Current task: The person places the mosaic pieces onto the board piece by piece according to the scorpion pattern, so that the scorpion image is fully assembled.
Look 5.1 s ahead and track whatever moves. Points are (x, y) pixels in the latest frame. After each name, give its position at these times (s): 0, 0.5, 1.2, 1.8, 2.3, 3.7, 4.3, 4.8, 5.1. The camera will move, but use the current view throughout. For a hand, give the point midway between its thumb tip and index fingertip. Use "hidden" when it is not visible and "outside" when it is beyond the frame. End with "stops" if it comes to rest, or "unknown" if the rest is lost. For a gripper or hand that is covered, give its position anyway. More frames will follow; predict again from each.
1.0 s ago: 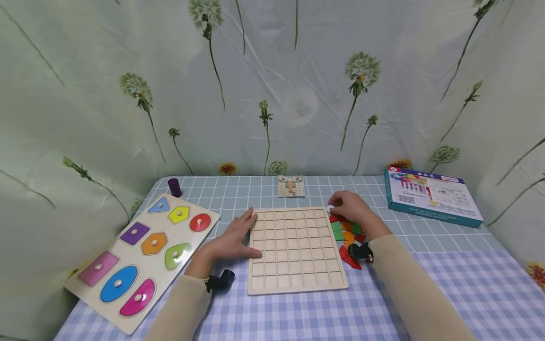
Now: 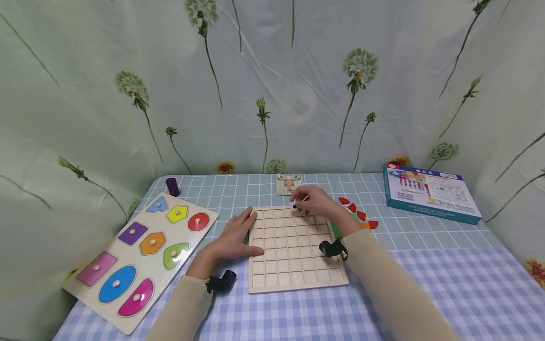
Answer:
white eye tile: (295, 205) (280, 211) stops
right hand: (291, 204) (276, 208) (275, 211) (275, 212) (278, 213) (326, 202) (341, 209) stops

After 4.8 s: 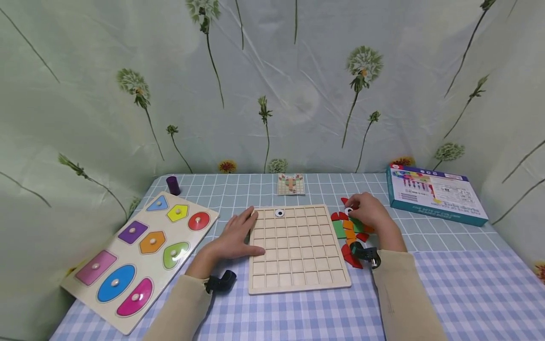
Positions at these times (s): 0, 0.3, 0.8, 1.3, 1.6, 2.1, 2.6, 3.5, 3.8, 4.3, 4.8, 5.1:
white eye tile: (348, 210) (348, 209) (343, 199) (326, 196) (319, 199) (304, 208) (300, 210) stops
right hand: (345, 213) (345, 210) (338, 198) (321, 195) (315, 198) (302, 207) (297, 210) (297, 211) (296, 212) (297, 211) (310, 198) (325, 193)

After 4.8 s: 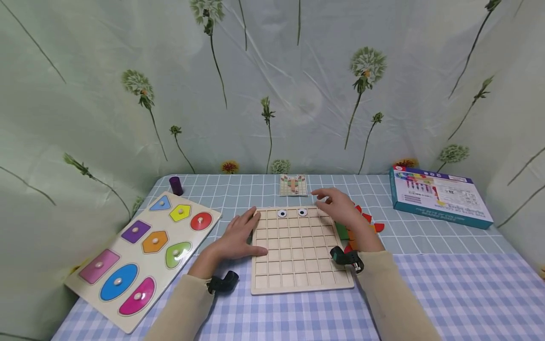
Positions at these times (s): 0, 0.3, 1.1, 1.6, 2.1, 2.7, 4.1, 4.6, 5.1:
red quarter-circle tile: hidden hidden (347, 202) (349, 203) (346, 201) (331, 201) (314, 212) stops
right hand: (312, 199) (328, 194) (346, 203) (347, 204) (345, 200) (330, 200) (311, 211) stops

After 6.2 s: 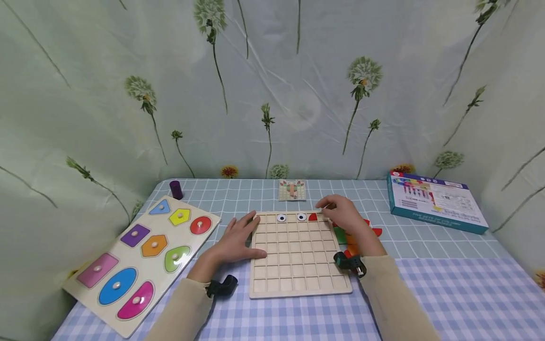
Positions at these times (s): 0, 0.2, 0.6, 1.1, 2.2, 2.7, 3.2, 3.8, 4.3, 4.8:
red quarter-circle tile: hidden hidden hidden (354, 215) (348, 208) (335, 212) (326, 221) stops
right hand: (319, 210) (326, 206) (346, 209) (352, 216) (347, 209) (333, 213) (324, 219) (321, 221) (321, 221) (329, 219)

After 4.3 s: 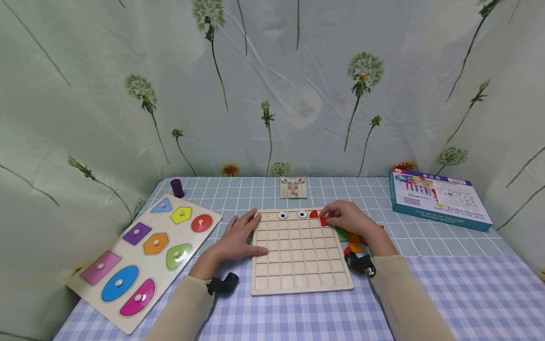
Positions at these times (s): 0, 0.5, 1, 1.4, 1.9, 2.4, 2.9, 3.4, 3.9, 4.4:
right hand: (322, 219) (330, 217) (338, 220) (340, 222) (339, 225) (337, 226) (338, 227) (339, 228) stops

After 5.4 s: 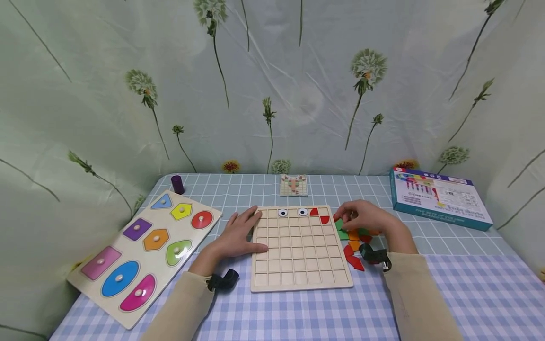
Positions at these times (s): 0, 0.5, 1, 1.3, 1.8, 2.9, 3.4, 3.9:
green square tile: (340, 224) (335, 216) (321, 212) (316, 217) stops
right hand: (337, 225) (333, 217) (319, 213) (315, 219) (314, 221) (344, 207) (351, 217) (345, 218)

